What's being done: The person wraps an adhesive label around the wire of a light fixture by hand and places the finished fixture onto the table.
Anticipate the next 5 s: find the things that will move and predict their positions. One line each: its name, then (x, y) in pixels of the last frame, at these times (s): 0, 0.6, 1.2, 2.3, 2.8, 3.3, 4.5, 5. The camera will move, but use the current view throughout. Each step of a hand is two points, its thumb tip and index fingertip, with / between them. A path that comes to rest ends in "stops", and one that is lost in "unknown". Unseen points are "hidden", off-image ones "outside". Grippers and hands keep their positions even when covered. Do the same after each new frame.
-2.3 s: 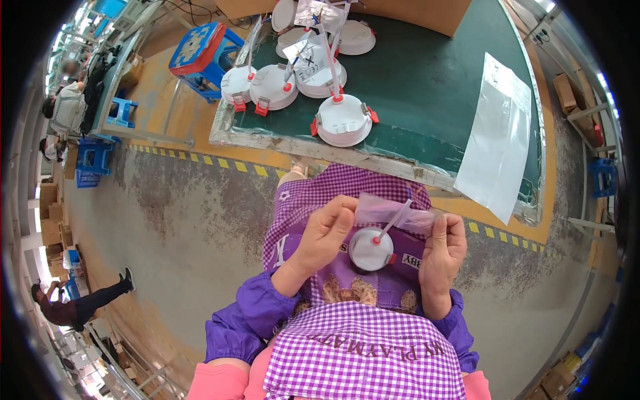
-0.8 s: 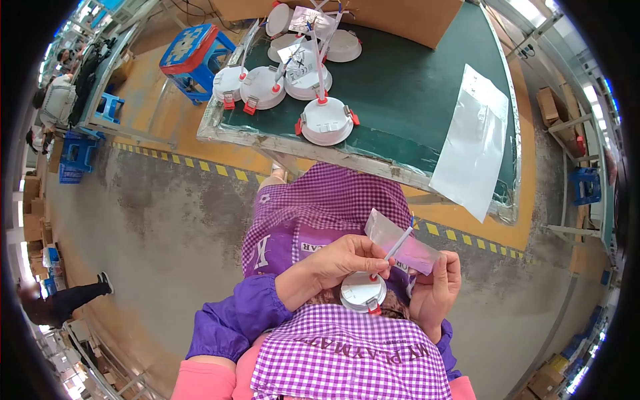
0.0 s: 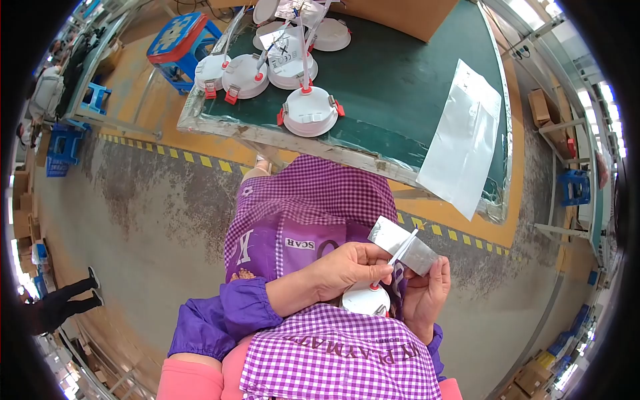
round white light fixture with wire and red clips: (366, 302) (382, 299) (385, 299) (389, 292) (391, 293) (392, 290) (394, 286) (397, 287)
silver printed adhesive label: (403, 245) (417, 261) (414, 255) (415, 255) (414, 253) (413, 252) (413, 247) (417, 261)
left hand: (389, 269)/(400, 263) (390, 269)/(393, 272) (388, 263)/(388, 268) (385, 260)/(383, 263) (386, 259)/(383, 264) (388, 259)/(385, 264) (388, 265)/(384, 268) (389, 277)/(387, 279)
right hand: (440, 261)/(433, 262) (445, 264)/(436, 267) (446, 260)/(438, 261) (442, 257)/(437, 257) (440, 257)/(434, 258) (441, 256)/(435, 257) (460, 270)/(448, 244) (441, 269)/(440, 246)

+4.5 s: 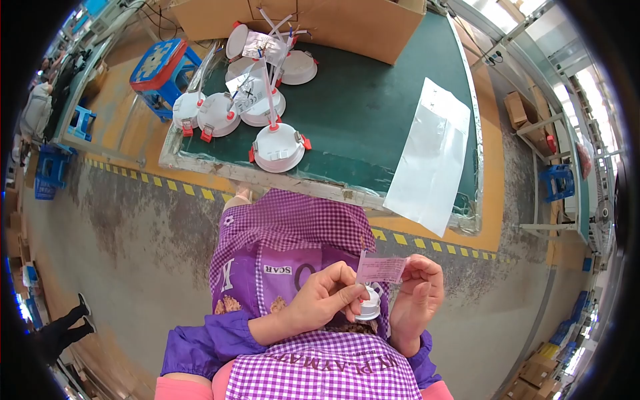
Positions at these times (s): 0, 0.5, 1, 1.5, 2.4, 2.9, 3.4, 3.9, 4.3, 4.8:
round white light fixture with wire and red clips: (367, 305) (370, 306) (355, 284) (329, 270) (362, 313) (343, 306) (332, 301) (324, 303) stops
silver printed adhesive label: (381, 269) (386, 282) (386, 296) (393, 297) (370, 273) (373, 251) (339, 243) (328, 249) (332, 249) (333, 249)
left hand: (358, 287)/(356, 290) (360, 298)/(359, 300) (360, 314)/(362, 309) (355, 310)/(361, 299) (362, 295)/(354, 288) (354, 284)/(354, 279) (312, 244)/(325, 242) (313, 255)/(320, 253) (320, 263)/(322, 261) (317, 262)/(318, 258)
right hand: (427, 287)/(416, 263) (407, 288)/(407, 265) (412, 304)/(410, 277) (425, 309)/(418, 281) (368, 295)/(377, 280) (363, 274)/(362, 269) (342, 263)/(335, 261) (330, 272)/(349, 256) (333, 269)/(338, 263) (342, 263)/(345, 260)

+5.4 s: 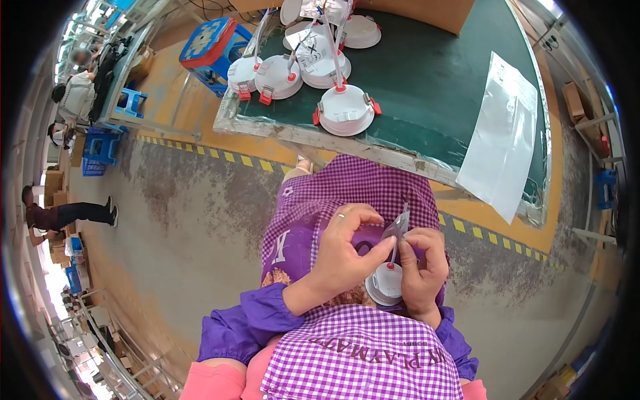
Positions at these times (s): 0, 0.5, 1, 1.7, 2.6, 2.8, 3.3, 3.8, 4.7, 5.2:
round white light fixture with wire and red clips: (386, 284) (387, 282) (384, 278) (387, 275) (389, 277) (390, 277) (390, 277) (392, 277) stops
silver printed adhesive label: (398, 226) (401, 225) (400, 220) (396, 222) (416, 227) (417, 228) (416, 234) (406, 227) (402, 230) (402, 234)
left hand: (386, 240)/(379, 219) (381, 234)/(382, 229) (361, 217)/(366, 210) (367, 220)/(386, 213) (378, 221)/(396, 214) (380, 222)/(396, 218) (382, 222)/(396, 222) (390, 224)/(401, 223) (393, 233)/(398, 219) (390, 234)/(394, 221)
right hand: (402, 244)/(408, 241) (413, 239)/(417, 238) (437, 238)/(435, 233) (404, 262)/(411, 236) (449, 222)/(449, 206) (444, 237)/(445, 220) (444, 250)/(437, 237) (423, 238)/(426, 226) (411, 234)/(419, 223) (408, 233)/(417, 224)

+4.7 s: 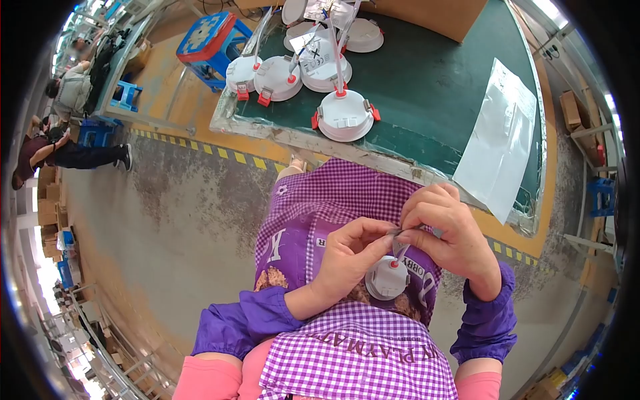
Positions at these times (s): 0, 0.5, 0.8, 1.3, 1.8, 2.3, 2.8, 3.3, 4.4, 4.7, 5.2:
round white light fixture with wire and red clips: (387, 278) (389, 279) (386, 280) (388, 280) (388, 280) (384, 273) (388, 274) (390, 269) (392, 247) stops
silver printed adhesive label: (397, 237) (396, 241) (390, 230) (389, 232) (387, 229) (390, 231) (416, 236) (423, 226) (422, 216) stops
left hand: (388, 239)/(393, 225) (385, 240)/(389, 228) (370, 227)/(374, 224) (379, 235)/(379, 228) (381, 235)/(382, 226) (373, 230)/(373, 225) (385, 217)/(386, 216) (398, 211)/(398, 209) (414, 217)/(417, 208) stops
right hand: (406, 241)/(414, 232) (403, 240)/(412, 232) (409, 253)/(412, 243) (404, 250)/(410, 239) (397, 237)/(404, 231) (404, 250)/(409, 239) (436, 256)/(439, 249) (444, 254)/(448, 249) (426, 230)/(435, 223) stops

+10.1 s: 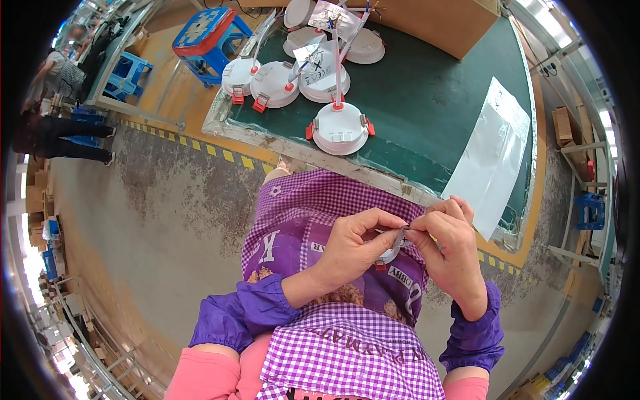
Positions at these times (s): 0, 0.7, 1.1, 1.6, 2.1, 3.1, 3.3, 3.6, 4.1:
round white light fixture with wire and red clips: (386, 255) (385, 256) (384, 256) (385, 256) (385, 256) (379, 227) (378, 231) (384, 249) (386, 250)
silver printed adhesive label: (401, 237) (400, 237) (399, 236) (401, 237) (401, 236) (418, 253) (411, 250) (399, 238) (403, 232)

